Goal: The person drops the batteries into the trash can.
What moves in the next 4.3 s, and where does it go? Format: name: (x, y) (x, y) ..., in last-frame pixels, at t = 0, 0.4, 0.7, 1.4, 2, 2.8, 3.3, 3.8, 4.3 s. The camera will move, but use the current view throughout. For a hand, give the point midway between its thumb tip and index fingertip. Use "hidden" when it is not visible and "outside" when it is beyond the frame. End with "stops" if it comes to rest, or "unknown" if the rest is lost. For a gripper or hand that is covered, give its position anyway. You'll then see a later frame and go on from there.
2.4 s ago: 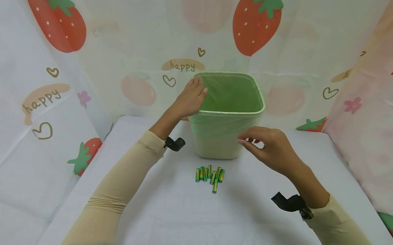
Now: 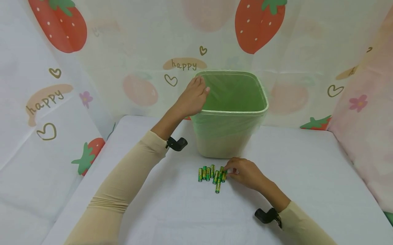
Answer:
green and yellow battery: (224, 176) (224, 175) (225, 177) (227, 180) (228, 163) (236, 141) (235, 124) (232, 105) (228, 101)
right hand: (221, 171) (220, 173) (221, 174) (225, 178) (225, 163) (233, 142) (233, 126) (229, 109) (226, 103)

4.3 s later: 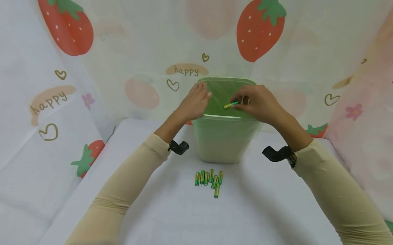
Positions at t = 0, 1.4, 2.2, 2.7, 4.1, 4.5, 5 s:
right hand: (227, 108) (225, 105) (229, 115) (229, 128) (220, 173) stops

